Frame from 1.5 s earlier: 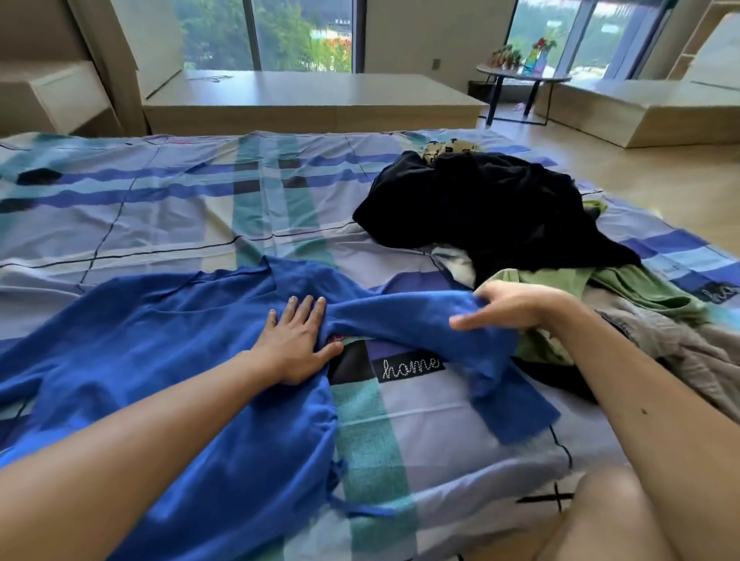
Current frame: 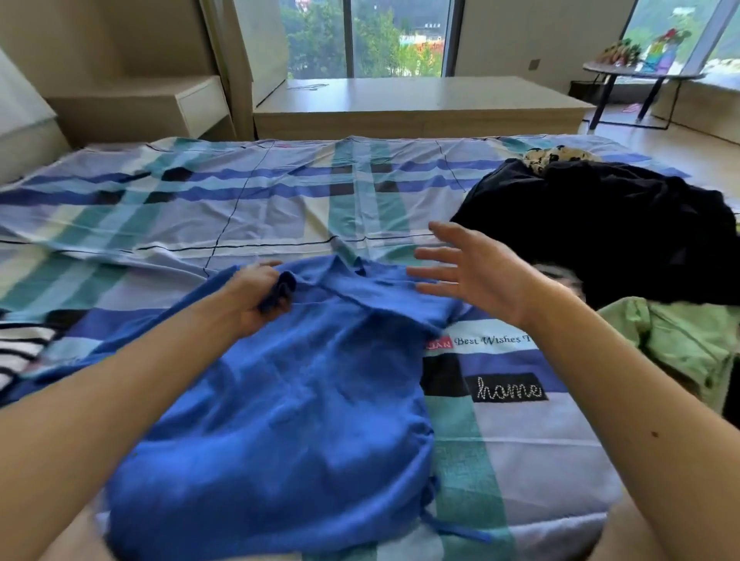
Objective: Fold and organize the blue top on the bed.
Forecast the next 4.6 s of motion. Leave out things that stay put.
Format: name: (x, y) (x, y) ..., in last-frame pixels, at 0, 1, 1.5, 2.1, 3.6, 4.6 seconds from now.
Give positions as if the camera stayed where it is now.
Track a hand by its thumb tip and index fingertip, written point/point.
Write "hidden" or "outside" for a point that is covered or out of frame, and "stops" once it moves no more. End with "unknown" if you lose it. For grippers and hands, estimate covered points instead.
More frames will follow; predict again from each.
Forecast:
blue long-sleeved top: (283, 411) (297, 404) (309, 402) (303, 402) (224, 412) (295, 398)
left hand: (284, 288)/(296, 267) (245, 300)/(247, 309) (194, 299)/(187, 296) (64, 385)/(59, 379) (69, 309)/(99, 265) (176, 335)/(193, 320)
right hand: (429, 228)/(420, 229) (413, 310)/(422, 269) (406, 297)/(423, 258) (244, 342)/(244, 291) (64, 265)/(104, 277) (260, 343)/(281, 315)

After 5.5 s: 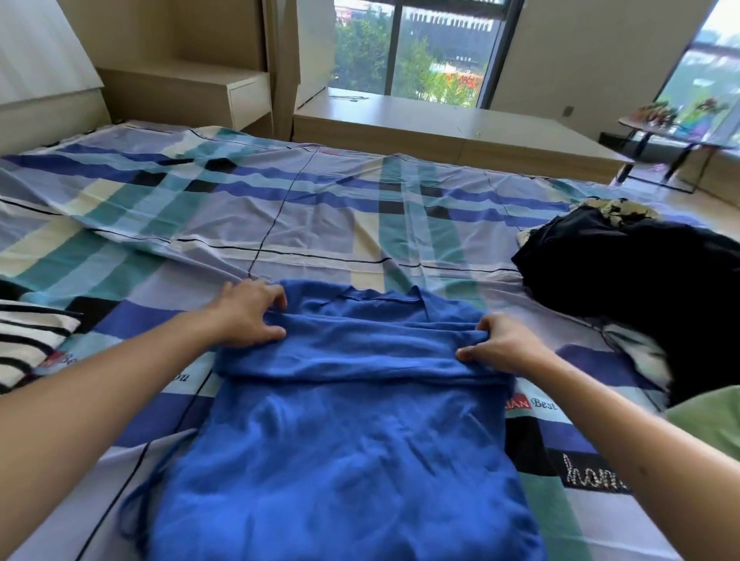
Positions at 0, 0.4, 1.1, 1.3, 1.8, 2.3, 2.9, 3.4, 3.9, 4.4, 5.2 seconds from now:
blue long-sleeved top: (353, 428) (356, 409) (368, 374) (362, 360) (354, 412) (363, 420) (369, 348) (380, 353) (363, 353) (284, 351) (282, 348)
left hand: (285, 330)/(282, 304) (308, 339)/(291, 284) (311, 262)/(310, 249) (314, 222)/(318, 205) (262, 361)/(259, 334) (291, 320)/(262, 320) (276, 284)/(266, 268) (359, 348)/(341, 293) (388, 334)/(388, 341) (277, 282)/(271, 309) (289, 322)/(264, 323)
right hand: (456, 360)/(478, 348) (429, 349)/(453, 295) (442, 282)/(450, 258) (448, 252)/(455, 229) (470, 397)/(468, 364) (452, 339)/(468, 322) (466, 324)/(462, 305) (459, 350)/(457, 334) (435, 318)/(443, 290) (334, 304)/(337, 289) (309, 377)/(319, 325)

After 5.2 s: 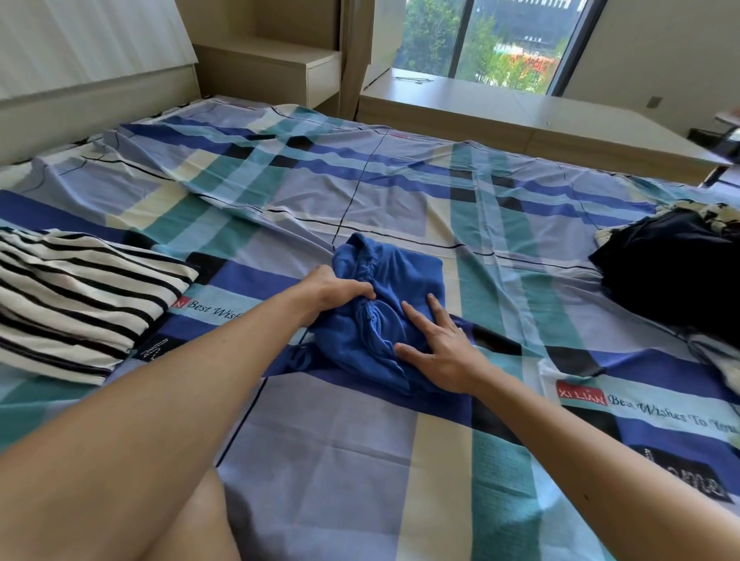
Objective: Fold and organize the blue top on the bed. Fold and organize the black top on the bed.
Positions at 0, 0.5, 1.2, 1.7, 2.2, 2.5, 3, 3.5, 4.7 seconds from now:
blue long-sleeved top: (379, 315) (304, 256) (16, 280) (49, 290) (237, 289) stops
left hand: (378, 293)/(352, 293) (305, 210)/(292, 206) (28, 296)/outside (47, 290)/(15, 259) (268, 225)/(250, 197) (481, 248)/(467, 227) (594, 337)/(577, 311) (593, 352)/(572, 327) (604, 390)/(562, 365)
right hand: (393, 345)/(401, 300) (349, 249)/(347, 242) (71, 280)/(106, 250) (96, 304)/(129, 266) (288, 274)/(290, 249) (518, 269)/(521, 241) (629, 325)/(636, 283) outside outside

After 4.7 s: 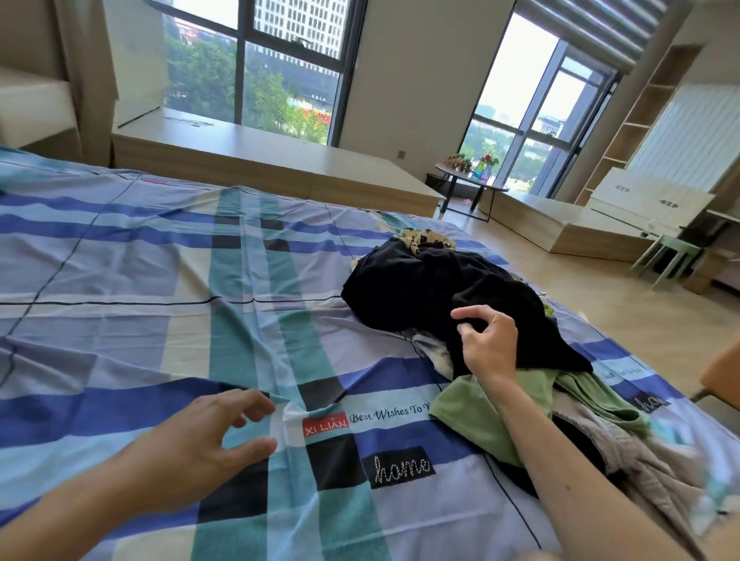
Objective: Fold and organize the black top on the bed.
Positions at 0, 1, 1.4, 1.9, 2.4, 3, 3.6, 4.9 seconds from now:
black top with pearl-trimmed collar: (462, 295) (248, 397) (217, 394) (192, 381) (206, 377) (208, 395) (213, 405) (196, 395)
left hand: (285, 438)/(279, 413) outside (320, 515)/(299, 446) (259, 362)/(262, 363) (80, 347)/(95, 327) (208, 405)/(197, 408) (198, 417)/(193, 363) (165, 338)/(132, 365)
right hand: (465, 325)/(453, 316) (375, 436)/(366, 370) (309, 461)/(306, 413) (395, 454)/(352, 390) (360, 334)/(349, 319) (333, 424)/(342, 385) (362, 362)/(379, 317) (373, 366)/(361, 356)

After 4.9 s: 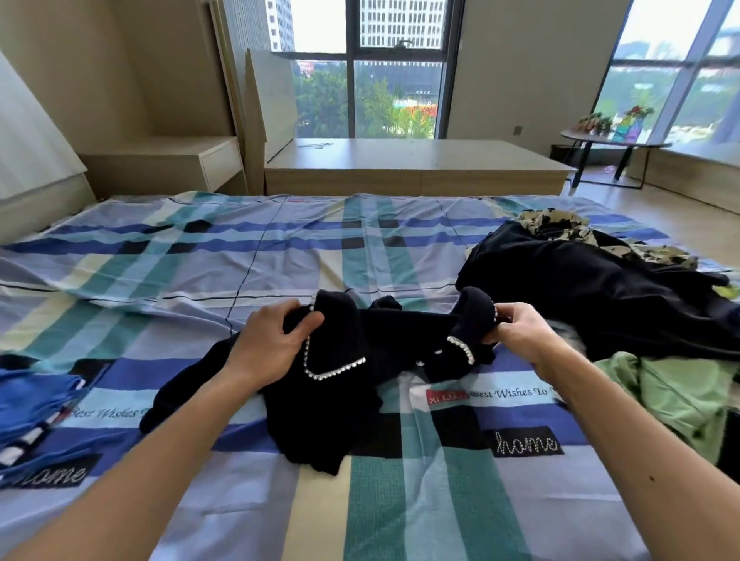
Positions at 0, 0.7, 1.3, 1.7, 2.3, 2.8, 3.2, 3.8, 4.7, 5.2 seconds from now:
black top with pearl-trimmed collar: (341, 364) (318, 204) (344, 180) (338, 354) (332, 363) (328, 338) (331, 350) (322, 356) (318, 419) (326, 408)
left hand: (322, 313)/(304, 332) outside outside (195, 192)/(207, 183) (269, 466)/(277, 395) (244, 349)/(261, 346) (266, 439)/(257, 361) (151, 398)/(194, 398) (432, 530)/(434, 504) (453, 378)/(447, 355)
right hand: (490, 344)/(477, 335) (516, 25)/outside outside (441, 224)/(435, 207) (430, 491)/(391, 414) (441, 372)/(429, 351) (465, 369)/(448, 358) (451, 390)/(481, 404) (444, 356)/(455, 334) (479, 336)/(504, 306)

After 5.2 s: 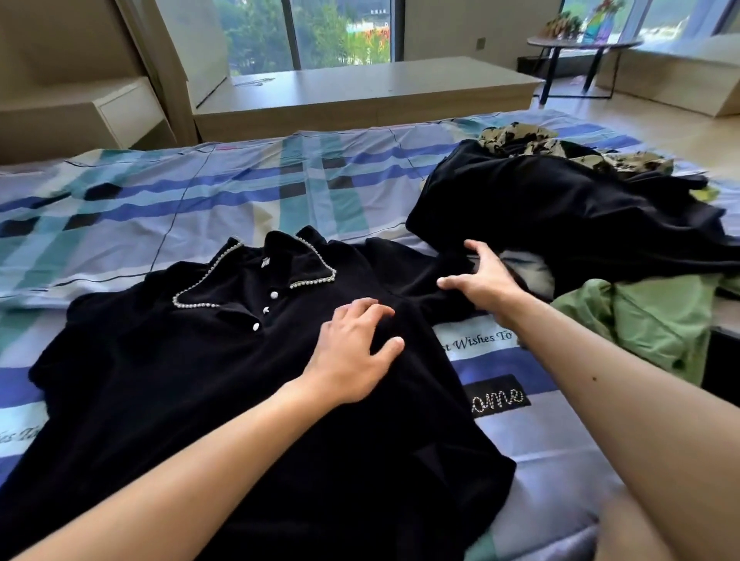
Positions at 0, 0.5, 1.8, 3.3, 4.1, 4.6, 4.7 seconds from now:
black top with pearl-trimmed collar: (266, 387) (267, 384) (283, 401) (228, 399) (193, 422) (225, 421) (227, 421)
left hand: (401, 337)/(395, 311) (396, 304)/(403, 312) (307, 331)/(288, 320) outside/(6, 329) (101, 275)/(108, 252) (162, 380)/(181, 384) (165, 357)/(180, 361)
right hand: (434, 281)/(461, 242) (413, 264)/(416, 201) (380, 324)/(374, 295) (89, 381)/(93, 340) (155, 274)/(145, 293) (216, 317)/(225, 286) (258, 298)/(250, 269)

